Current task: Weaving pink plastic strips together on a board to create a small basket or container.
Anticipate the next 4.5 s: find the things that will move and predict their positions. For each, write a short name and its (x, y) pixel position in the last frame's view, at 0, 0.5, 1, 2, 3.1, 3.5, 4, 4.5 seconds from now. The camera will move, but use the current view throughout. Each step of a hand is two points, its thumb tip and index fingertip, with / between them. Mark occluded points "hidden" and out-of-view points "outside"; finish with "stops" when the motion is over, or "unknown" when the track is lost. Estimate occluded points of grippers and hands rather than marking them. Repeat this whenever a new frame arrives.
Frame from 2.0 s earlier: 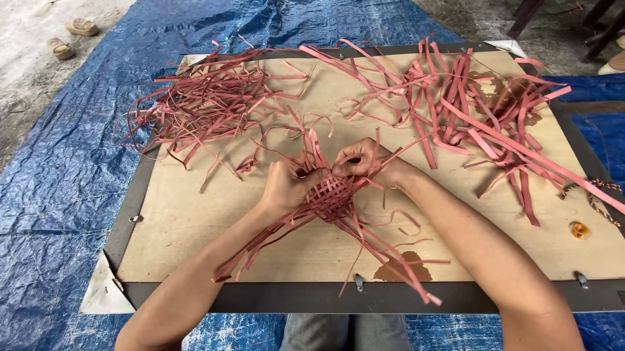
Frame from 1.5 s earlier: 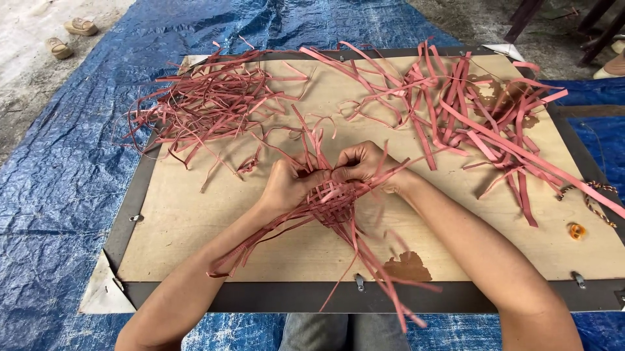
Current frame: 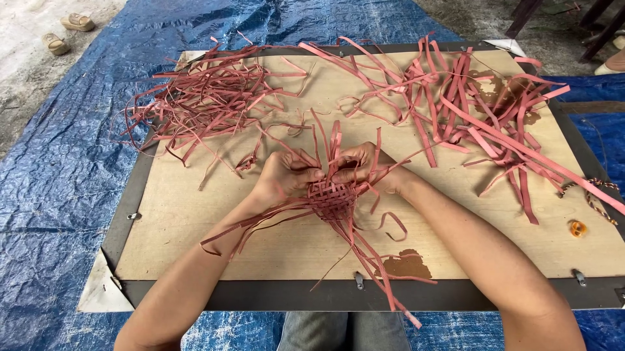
partly woven pink strip basket: (331, 200) (332, 199) (332, 198) (332, 192) (337, 154) (333, 163) (330, 166) (329, 179)
left hand: (326, 172)/(318, 164) (329, 183)/(326, 173) (322, 183)/(323, 171) (320, 172)/(320, 165) (304, 149)/(314, 136) (300, 148)/(307, 158) (307, 150)/(306, 155) (323, 160)/(317, 157)
right hand: (331, 182)/(337, 178) (328, 180)/(332, 175) (327, 185)/(329, 174) (330, 177)/(331, 171) (344, 134)/(352, 135) (341, 145)/(349, 146) (341, 147)/(353, 153) (327, 160)/(338, 162)

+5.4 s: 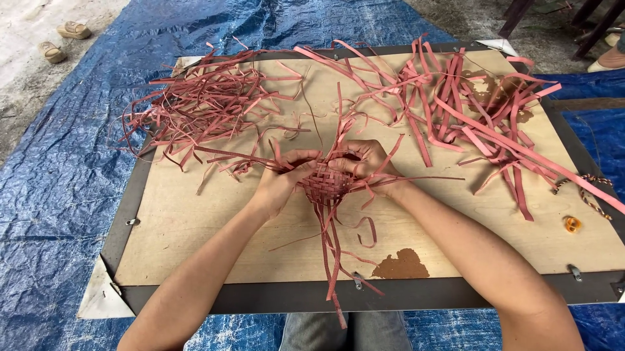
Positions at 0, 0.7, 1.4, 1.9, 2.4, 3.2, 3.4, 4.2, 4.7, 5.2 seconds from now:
partly woven pink strip basket: (325, 181) (338, 167) (347, 164) (336, 162) (335, 163) (332, 169) (331, 170) (325, 181) (325, 181) (331, 176)
left hand: (318, 162)/(317, 157) (250, 103)/(216, 87) (326, 177)/(326, 186) (288, 153)/(295, 161) (305, 151)/(302, 156) (299, 157)/(302, 169) (297, 163)/(288, 182) (323, 157)/(318, 155) (316, 156)/(315, 150) (294, 190)/(304, 192)
right hand: (327, 164)/(334, 165) (340, 152)/(355, 154) (347, 151)/(356, 154) (347, 146)/(358, 151) (344, 148)/(355, 153) (344, 154)/(351, 157) (338, 154)/(349, 158) (329, 164)/(338, 166) (331, 163)/(341, 166) (334, 157)/(345, 160)

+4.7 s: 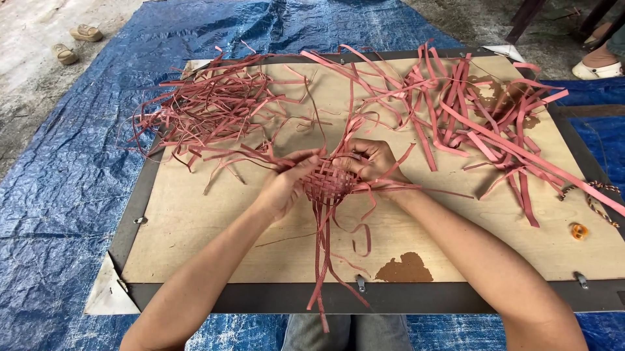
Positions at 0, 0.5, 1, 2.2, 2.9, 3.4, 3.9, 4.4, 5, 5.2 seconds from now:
partly woven pink strip basket: (328, 181) (334, 176) (341, 178) (333, 187) (334, 187) (332, 193) (334, 193) (335, 197) stops
left hand: (319, 157)/(318, 150) (297, 189)/(306, 191) (329, 156)/(331, 140) (325, 163)/(331, 158) (330, 176)/(332, 178) (330, 181)/(335, 182) (330, 168)/(329, 161) (334, 175)/(331, 159) (331, 177)/(328, 172) (333, 179)/(330, 174)
right hand: (334, 163)/(344, 167) (338, 157)/(348, 161) (342, 160)/(352, 163) (346, 176)/(347, 170) (340, 171)/(345, 170) (343, 172)/(342, 169) (336, 173)/(337, 172) (339, 183)/(345, 172) (330, 183)/(338, 172) (330, 183)/(339, 174)

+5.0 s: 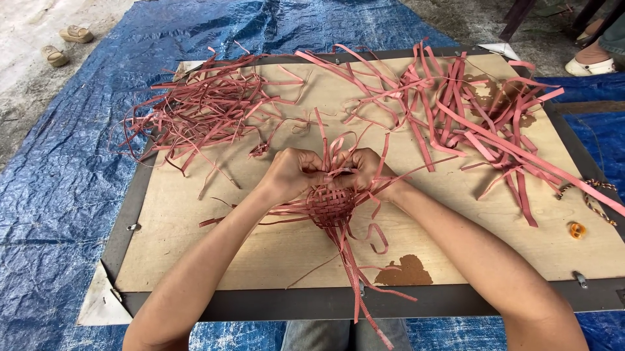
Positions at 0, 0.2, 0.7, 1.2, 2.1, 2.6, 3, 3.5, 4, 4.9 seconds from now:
partly woven pink strip basket: (330, 205) (329, 205) (331, 202) (333, 202) (331, 205) (329, 205) (328, 207) (322, 195) (324, 195) (321, 183)
left hand: (326, 181)/(323, 177) (329, 184)/(325, 179) (329, 180)/(324, 177) (322, 176)/(324, 171) (322, 181)/(329, 175) (322, 181)/(325, 174) (321, 181)/(323, 175) (310, 171)/(314, 165) (319, 173)/(320, 168) (305, 164)/(310, 159)
right hand: (326, 188)/(333, 176) (325, 188)/(334, 178) (331, 186)/(335, 172) (335, 188)/(336, 167) (347, 178)/(339, 174) (327, 190)/(339, 178) (330, 183)/(339, 179) (335, 163)/(332, 159) (349, 184)/(338, 172) (363, 170)/(360, 173)

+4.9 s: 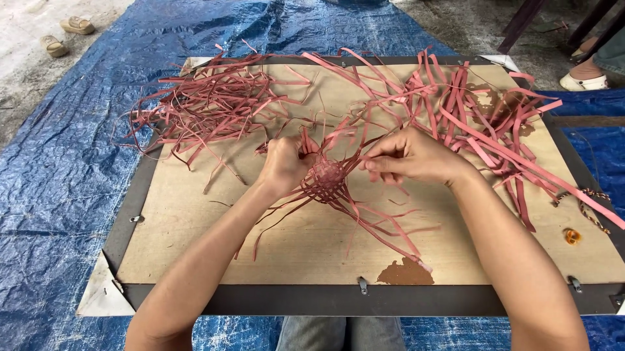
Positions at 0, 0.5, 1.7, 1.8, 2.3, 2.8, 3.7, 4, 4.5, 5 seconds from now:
partly woven pink strip basket: (326, 179) (329, 184) (334, 186) (335, 186) (336, 189) (337, 188) (339, 187) (338, 187) (339, 196) (327, 184)
left hand: (312, 160)/(317, 155) (318, 162)/(327, 153) (322, 169)/(328, 165) (322, 170)/(328, 166) (325, 170)/(328, 167) (327, 168)/(329, 161) (338, 171)/(334, 158) (340, 167)/(330, 166) (333, 176)/(333, 173) (324, 162)/(315, 168)
right hand: (370, 168)/(367, 171) (335, 157)/(332, 146) (339, 166)/(333, 162) (336, 162)/(334, 162) (342, 165)/(343, 162) (346, 156)/(341, 150) (343, 154)/(350, 162) (351, 157)/(358, 166) (342, 152)/(347, 161) (373, 180)/(369, 182)

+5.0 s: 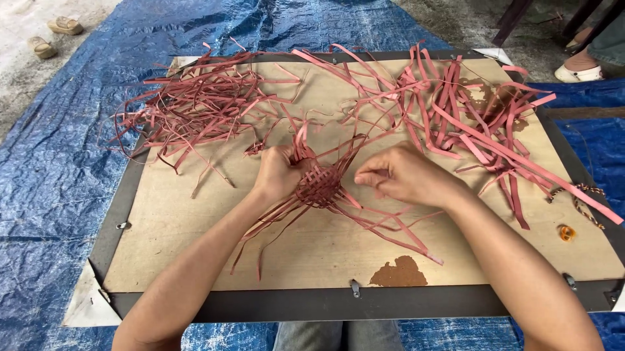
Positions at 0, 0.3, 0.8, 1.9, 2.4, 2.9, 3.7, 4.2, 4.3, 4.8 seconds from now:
partly woven pink strip basket: (318, 185) (324, 190) (327, 194) (327, 202) (327, 200) (320, 185) (332, 187) stops
left hand: (315, 163)/(306, 170) (323, 168)/(312, 171) (319, 164)/(314, 176) (326, 178)/(322, 178) (327, 173)/(317, 176) (316, 164)/(314, 157) (324, 166)/(321, 157) (323, 171)/(327, 162) stops
right hand: (363, 181)/(359, 183) (333, 174)/(335, 154) (326, 166)/(334, 163) (334, 180)/(338, 178) (335, 178)/(345, 176) (337, 169)/(340, 158) (341, 164)/(349, 160) (343, 168)/(349, 162) (343, 167)/(351, 163) (338, 168)/(342, 157)

